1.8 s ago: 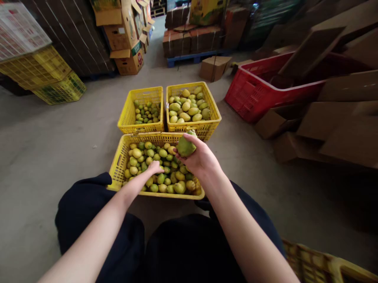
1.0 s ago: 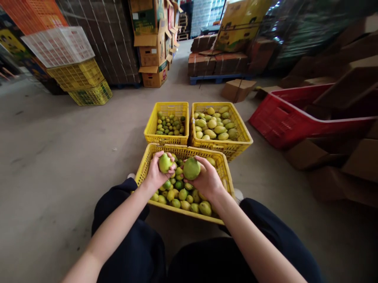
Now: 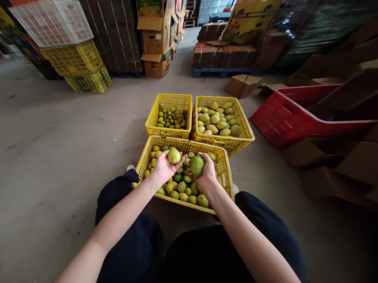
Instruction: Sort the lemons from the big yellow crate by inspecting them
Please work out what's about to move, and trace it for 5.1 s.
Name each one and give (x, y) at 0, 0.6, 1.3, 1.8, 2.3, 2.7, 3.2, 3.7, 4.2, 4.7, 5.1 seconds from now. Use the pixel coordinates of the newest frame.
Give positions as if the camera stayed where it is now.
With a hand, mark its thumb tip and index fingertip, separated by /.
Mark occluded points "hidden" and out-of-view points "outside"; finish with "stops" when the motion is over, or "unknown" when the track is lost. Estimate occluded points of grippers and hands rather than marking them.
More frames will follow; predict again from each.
large green lemon: (197, 166) (201, 162) (202, 161) (189, 156) (189, 160) (192, 157) (191, 153) (195, 151) (199, 153) (206, 160) (211, 167)
small yellow-green lemon: (174, 156) (175, 157) (179, 160) (166, 155) (165, 155) (169, 153) (170, 151) (172, 144) (175, 147) (177, 202) hidden
left hand: (169, 151)/(177, 148) (170, 152)/(178, 149) (174, 154)/(183, 153) (164, 147)/(173, 145) (161, 146)/(166, 141) (166, 145)/(171, 142) (164, 144)/(174, 141) (166, 138)/(173, 133) (173, 142)/(177, 133) (192, 195)/(191, 189) (163, 145)/(161, 140)
right hand: (198, 153)/(195, 157) (200, 150)/(197, 150) (203, 149)/(200, 150) (191, 148)/(184, 145) (191, 146)/(187, 145) (195, 147)/(190, 145) (195, 148)/(190, 145) (202, 139)/(194, 141) (204, 139)/(196, 141) (206, 147)/(202, 148) (209, 153)/(208, 156)

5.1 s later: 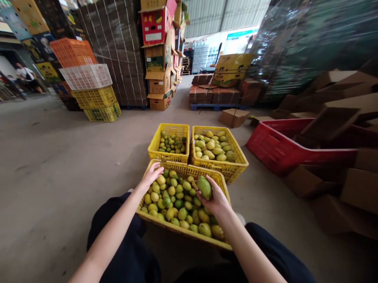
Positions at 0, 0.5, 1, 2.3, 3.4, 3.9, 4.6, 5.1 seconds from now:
large green lemon: (204, 188) (180, 237) (178, 247) hidden hidden hidden hidden hidden
oblong green lemon: hidden hidden hidden hidden (227, 189) (228, 193) (217, 188) (196, 182)
left hand: (162, 166)/(160, 162) (165, 195)/(164, 187) (160, 197)/(161, 195) (146, 193)/(145, 190) unknown
right hand: (202, 175)/(201, 178) (172, 222)/(171, 230) (170, 231)/(169, 236) (175, 215)/(177, 211) (222, 177)/(222, 176) (222, 181)/(224, 181) (217, 177)/(214, 176) (196, 167)/(193, 172)

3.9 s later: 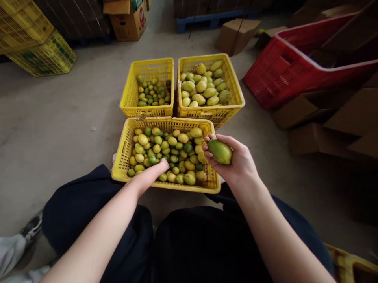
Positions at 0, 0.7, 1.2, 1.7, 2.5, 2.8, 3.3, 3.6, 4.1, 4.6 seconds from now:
oblong green lemon: (220, 151) (205, 147) (176, 147) (170, 152) (170, 135) (176, 133) (179, 134) (179, 131) (184, 132) (163, 124)
yellow lemon: hidden (140, 133) (134, 146) (132, 152) (144, 130) (139, 131) (141, 131) (140, 130) (138, 137) (140, 148)
right hand: (213, 137)/(215, 135) (206, 132)/(202, 132) (175, 125)/(171, 132) (171, 128)/(166, 141) (172, 126)/(171, 125) (177, 121)/(177, 124) (178, 120)/(179, 124) (180, 121)/(180, 122) (187, 114)/(181, 119) (133, 157)/(134, 129)

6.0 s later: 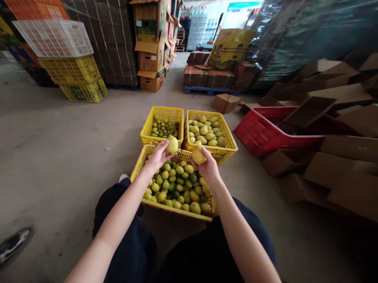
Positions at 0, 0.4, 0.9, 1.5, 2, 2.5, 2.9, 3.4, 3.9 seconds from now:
oblong green lemon: (172, 145) (169, 149) (171, 152) (171, 146) (168, 148) (171, 209) hidden hidden hidden
yellow lemon: (199, 155) (195, 156) (193, 156) (194, 150) (195, 154) (207, 160) (205, 165) (179, 196) (226, 142)
left hand: (170, 141)/(172, 140) (165, 146)/(175, 145) (167, 146)/(178, 149) (176, 148)/(169, 140) (165, 143)/(171, 136) (186, 199)/(184, 194) (152, 142)/(150, 140) (162, 163)/(164, 165) (162, 164)/(162, 166)
right hand: (200, 147)/(201, 150) (199, 151)/(193, 150) (196, 150)/(191, 152) (190, 153)/(198, 146) (200, 150)/(192, 149) (210, 151)/(203, 152) (206, 155)/(201, 157) (176, 186)/(172, 190) (230, 149)/(220, 149)

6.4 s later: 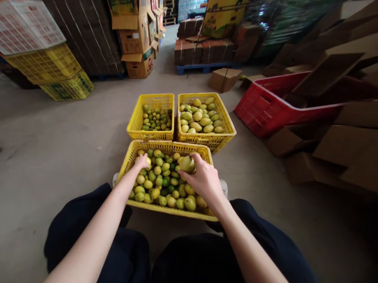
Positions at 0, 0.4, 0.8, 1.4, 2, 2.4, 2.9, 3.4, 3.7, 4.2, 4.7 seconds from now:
olive-green lemon: (187, 164) (181, 166) (173, 164) (165, 162) (177, 167) (177, 164) (160, 158) (147, 155) (141, 153) (135, 158) (137, 158)
large pale yellow lemon: hidden (142, 147) (146, 157) (147, 159) (146, 167) (146, 157) (148, 161) (155, 163) (178, 153) (172, 156) (171, 157)
left hand: (150, 169)/(148, 157) (131, 136)/(153, 148) (137, 156)/(151, 151) (140, 153)/(147, 149) (143, 155)/(150, 157) (136, 147)/(149, 146) (142, 152)/(149, 148) unknown
right hand: (179, 170)/(186, 158) (172, 172)/(181, 160) (166, 167)/(178, 159) (165, 152)/(164, 154) (179, 156)/(177, 157) (177, 152)/(174, 154) (150, 161)/(158, 149) (144, 168)/(155, 154) (165, 155)/(175, 148) (160, 165)/(170, 148) (160, 165)/(169, 147)

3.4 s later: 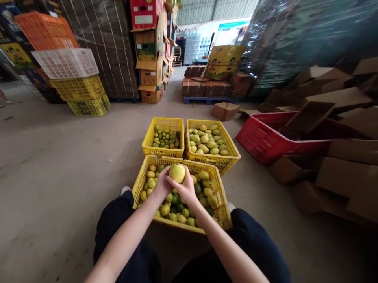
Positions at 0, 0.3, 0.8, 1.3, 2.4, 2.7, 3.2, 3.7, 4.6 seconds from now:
olive-green lemon: (168, 167) (161, 165) (159, 168) (160, 168) (163, 166) (164, 164) (163, 164) (159, 164) (160, 168)
large pale yellow lemon: (177, 174) (198, 166) (192, 169) (192, 169) (195, 172) (196, 171) (199, 170) (197, 170) (201, 174)
right hand: (167, 177)/(176, 166) (188, 167)/(194, 162) (182, 175)/(190, 162) (182, 175)/(190, 161) (197, 162)/(195, 164) (201, 164)/(195, 163) (203, 163)/(198, 163) (203, 162)/(195, 163) (206, 162)/(200, 163)

